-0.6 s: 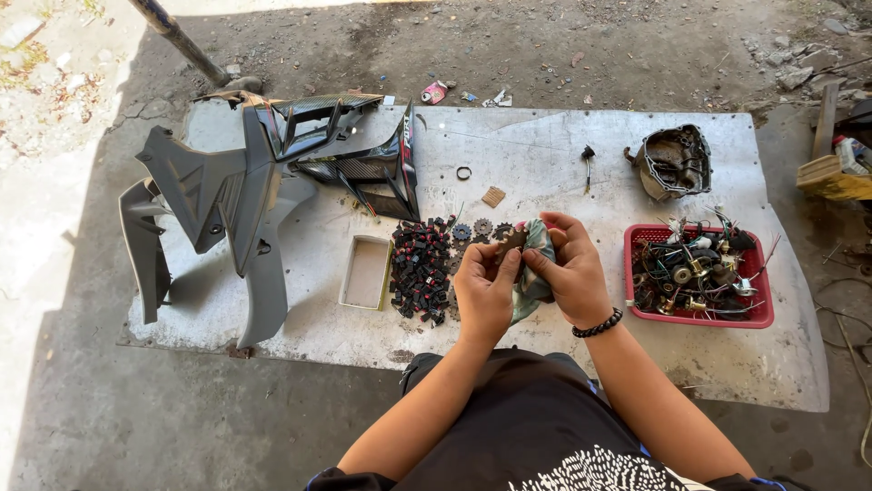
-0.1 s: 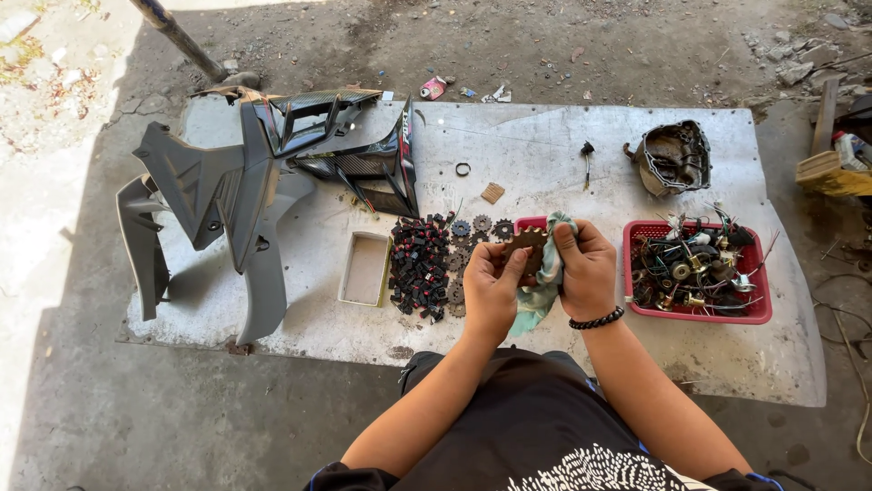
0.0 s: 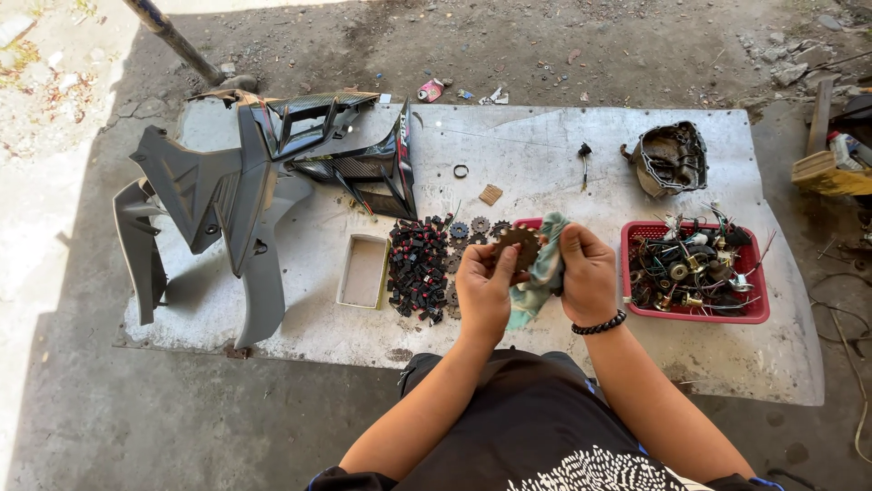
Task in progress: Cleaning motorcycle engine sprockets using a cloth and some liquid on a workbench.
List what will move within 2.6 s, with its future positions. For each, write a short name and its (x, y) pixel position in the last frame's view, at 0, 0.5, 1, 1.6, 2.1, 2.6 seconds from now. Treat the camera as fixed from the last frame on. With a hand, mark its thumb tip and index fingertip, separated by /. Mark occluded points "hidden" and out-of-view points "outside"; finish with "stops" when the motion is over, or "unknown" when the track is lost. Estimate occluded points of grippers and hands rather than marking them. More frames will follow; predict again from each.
left hand: (508, 250)/(502, 251) (522, 252)/(511, 253) (515, 251)/(505, 254) (510, 248)/(502, 249) (499, 245)/(489, 245) (523, 263)/(522, 252)
right hand: (572, 225)/(553, 232) (542, 224)/(532, 248) (532, 240)/(526, 241) (514, 247)/(521, 239) (569, 212)/(540, 213) (544, 233)/(540, 254)

